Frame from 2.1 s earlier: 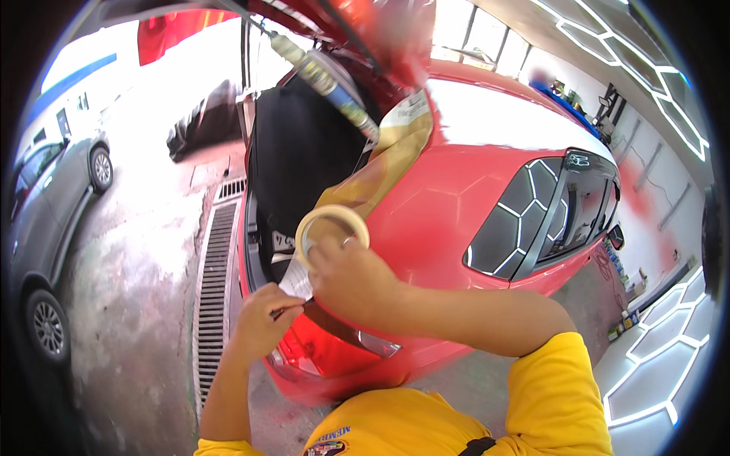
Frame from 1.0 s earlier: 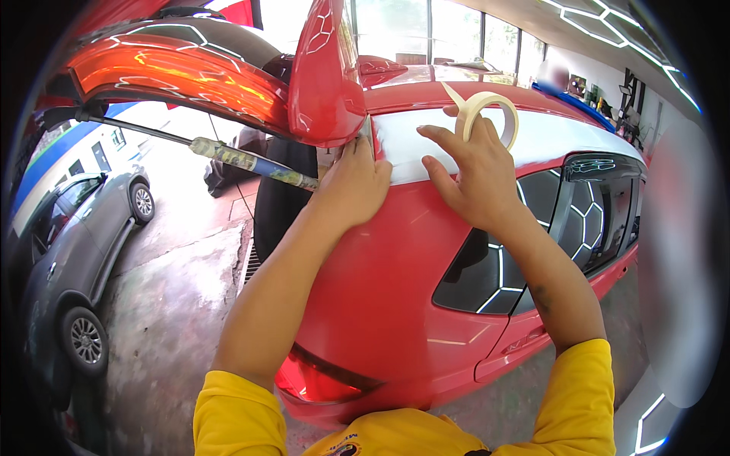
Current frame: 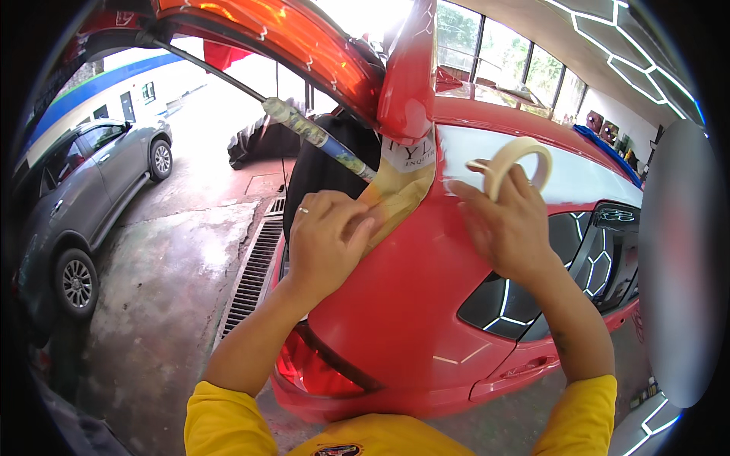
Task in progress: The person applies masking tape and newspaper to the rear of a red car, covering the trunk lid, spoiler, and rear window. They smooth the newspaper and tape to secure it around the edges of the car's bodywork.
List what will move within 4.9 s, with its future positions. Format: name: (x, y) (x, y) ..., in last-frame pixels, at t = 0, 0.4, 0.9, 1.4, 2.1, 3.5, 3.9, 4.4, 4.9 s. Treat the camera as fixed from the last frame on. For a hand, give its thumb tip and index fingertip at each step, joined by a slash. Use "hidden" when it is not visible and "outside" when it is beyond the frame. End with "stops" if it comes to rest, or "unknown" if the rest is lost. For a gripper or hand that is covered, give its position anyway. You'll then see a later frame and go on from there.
roll of cream masking tape: (518, 170) (457, 162) (445, 170) (446, 174) (401, 203) (427, 192) (438, 192) (433, 212) (398, 271)
newspaper strip with large yellow-brown picture: (386, 205) (369, 233) (380, 226) (380, 250) (362, 256) (360, 255) (367, 261) (365, 256) (358, 265)
left hand: (362, 223)/(357, 205) (374, 185)/(365, 179) (372, 226)/(372, 210) (398, 214)/(390, 209) (345, 267)/(342, 266) (379, 207)/(372, 200) (372, 243)/(366, 234) (344, 305)/(361, 286) (295, 342)/(307, 331)
right hand: (470, 206)/(459, 181) (411, 212)/(416, 183) (405, 225)/(413, 193) (399, 231)/(418, 201) (361, 276)/(388, 232) (381, 233)/(405, 221) (388, 231)/(414, 222) (391, 245)/(406, 234) (369, 302)/(370, 285)

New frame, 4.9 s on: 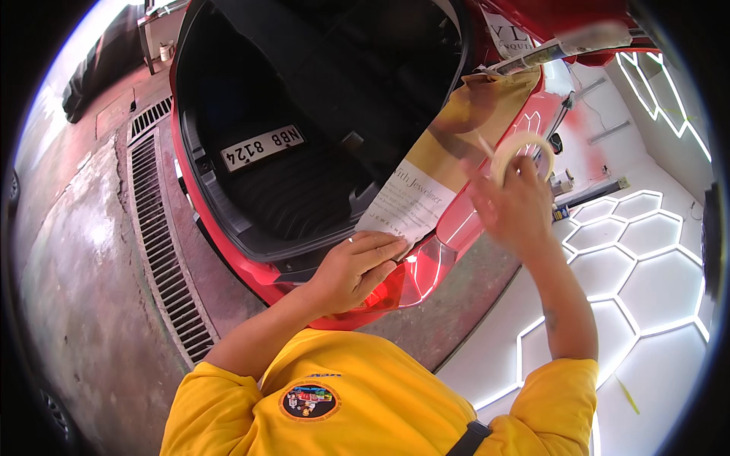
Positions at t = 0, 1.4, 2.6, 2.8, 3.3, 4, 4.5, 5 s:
roll of cream masking tape: (522, 161) (464, 187) (485, 217) (478, 216) (526, 238) (453, 301) (475, 262) (467, 257)
left hand: (392, 267)/(401, 246) (390, 250)/(395, 240) (405, 273)/(410, 243) (402, 268)/(406, 237) (404, 276)/(404, 235) (415, 310)/(417, 302) (410, 229)/(405, 226) (407, 227)/(404, 224)
right hand: (480, 189)/(475, 172) (442, 234)/(443, 227) (446, 251)/(440, 239) (441, 248)/(440, 234) (487, 271)/(496, 243) (454, 307)/(467, 289) (428, 258)/(427, 253) (420, 249)/(420, 255)

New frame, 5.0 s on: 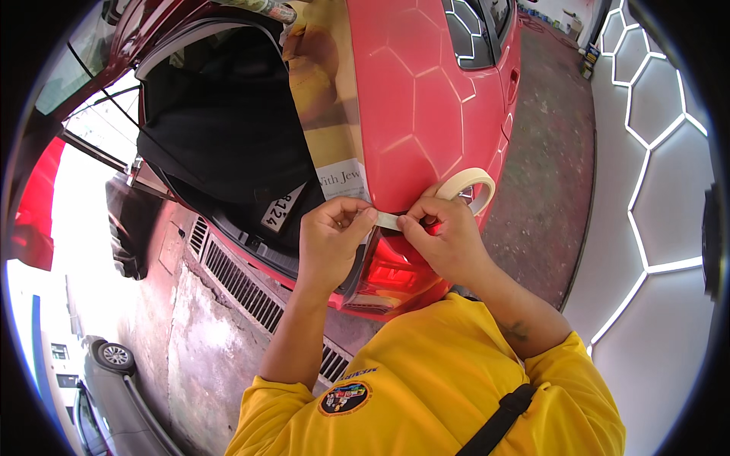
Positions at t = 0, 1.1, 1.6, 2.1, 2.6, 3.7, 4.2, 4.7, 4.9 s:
roll of cream masking tape: (465, 193) (486, 236) (506, 229) (511, 210) (498, 198) (467, 145) (442, 175) (397, 173) (419, 161)
newspaper strip with large yellow-brown picture: (326, 114) (334, 113) (321, 90) stops
left hand: (374, 212)/(373, 210) (394, 264)/(361, 224) (373, 144)/(322, 99) (370, 20)/outside (374, 21)/outside (450, 203)/(442, 156) (422, 222)/(411, 186) (401, 213)/(384, 204) (402, 192)/(380, 197)
right hand: (403, 223)/(411, 226) (416, 262)/(421, 223) (434, 253)/(443, 211) (468, 233)/(489, 189) (469, 215)/(488, 170) (471, 207)/(438, 97) (462, 232)/(390, 148) (441, 209)/(387, 138) (442, 164)/(418, 118)

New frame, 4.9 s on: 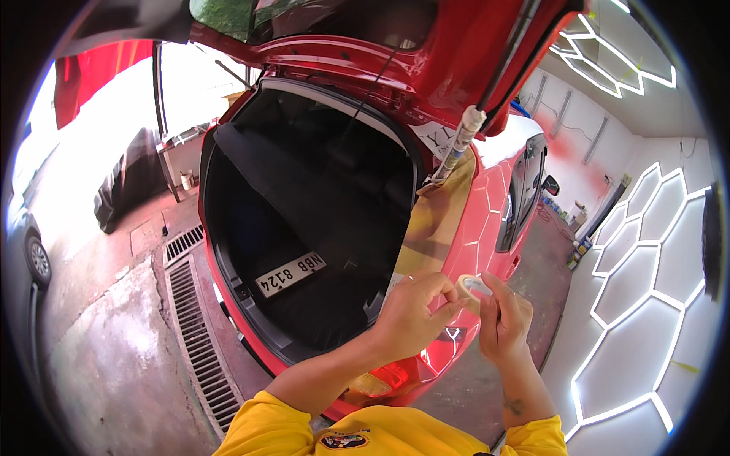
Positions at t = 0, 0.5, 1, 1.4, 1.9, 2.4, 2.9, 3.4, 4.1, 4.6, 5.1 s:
roll of cream masking tape: (474, 293) (534, 289) (531, 325) (525, 321) (516, 325) (508, 355) (496, 332) (493, 339) (517, 358) (504, 400) (473, 391)
left hand: (460, 306)/(448, 304) (411, 129)/(401, 126) (402, 118)/(396, 107) (415, 119)/(413, 111) (415, 121)/(408, 111) (401, 134)/(397, 118) (393, 134)/(391, 116) (401, 139)/(403, 119) (402, 155)/(413, 129) (321, 252)/(324, 247) (200, 412)/(197, 406)
right hand: (482, 298)/(487, 273) (551, 292)/(565, 282) (543, 323)/(554, 314) (537, 317)/(548, 308) (529, 320)/(539, 310) (520, 349)/(527, 343) (508, 326)/(511, 318) (507, 331)/(509, 323) (511, 362)/(530, 350) (501, 402)/(517, 388) (476, 395)/(483, 372)

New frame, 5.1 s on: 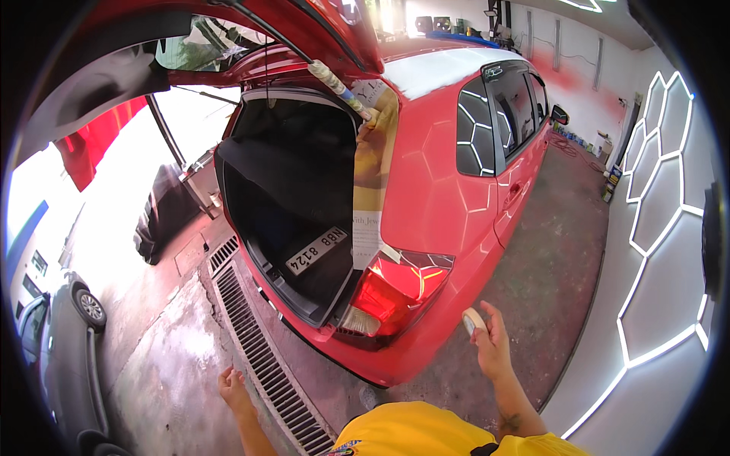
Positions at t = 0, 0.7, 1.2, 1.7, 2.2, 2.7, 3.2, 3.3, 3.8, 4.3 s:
roll of cream masking tape: (474, 325) (429, 401) (314, 383) (305, 351) (222, 256) (192, 208) (207, 169) (212, 165) (244, 129) (316, 94)
left hand: (232, 371)/(231, 367) (258, 415)/(254, 409) (216, 407)/(218, 405) (176, 332)/(178, 332) (218, 399)/(220, 405) (178, 270)/(179, 272) (206, 193)/(208, 195) (206, 191)/(209, 194) (242, 152)/(243, 153) (288, 108)/(292, 110)
right hand: (477, 329)/(483, 304) (427, 406)/(414, 386) (312, 387)/(309, 378) (301, 353)/(304, 348) (218, 259)/(221, 257) (188, 213)/(190, 214) (199, 174)/(200, 176) (205, 169)/(206, 171) (241, 135)/(247, 129) (313, 102)/(316, 98)

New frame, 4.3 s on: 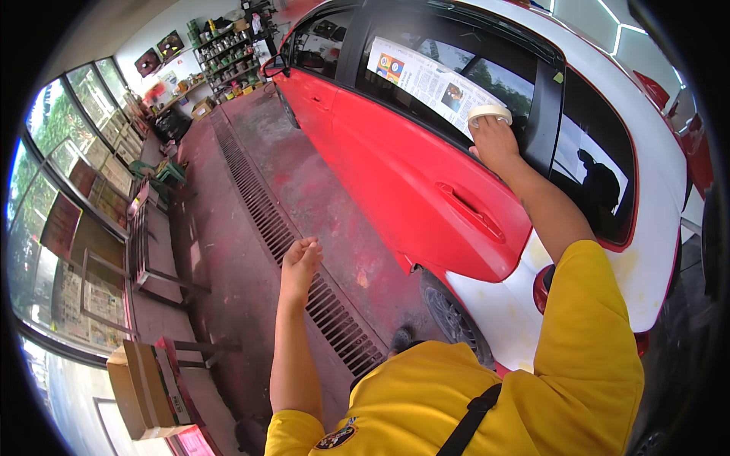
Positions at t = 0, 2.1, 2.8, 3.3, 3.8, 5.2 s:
roll of cream masking tape: (489, 117) (520, 164) (482, 118) (395, 47) (456, 282) hidden
newspaper strip with text and round orange picture: (433, 87) (444, 47) (432, 39) (388, 22) (434, 230) hidden
left hand: (314, 241)/(318, 238) (380, 47)/(383, 40) (373, 38)/(378, 34) (285, 6)/(286, 1) (314, 22)/(310, 2) unknown
right hand: (475, 142)/(477, 129) (510, 146)/(528, 129) (469, 110)/(482, 88) (363, 42)/(361, 31) (419, 247)/(423, 249) unknown

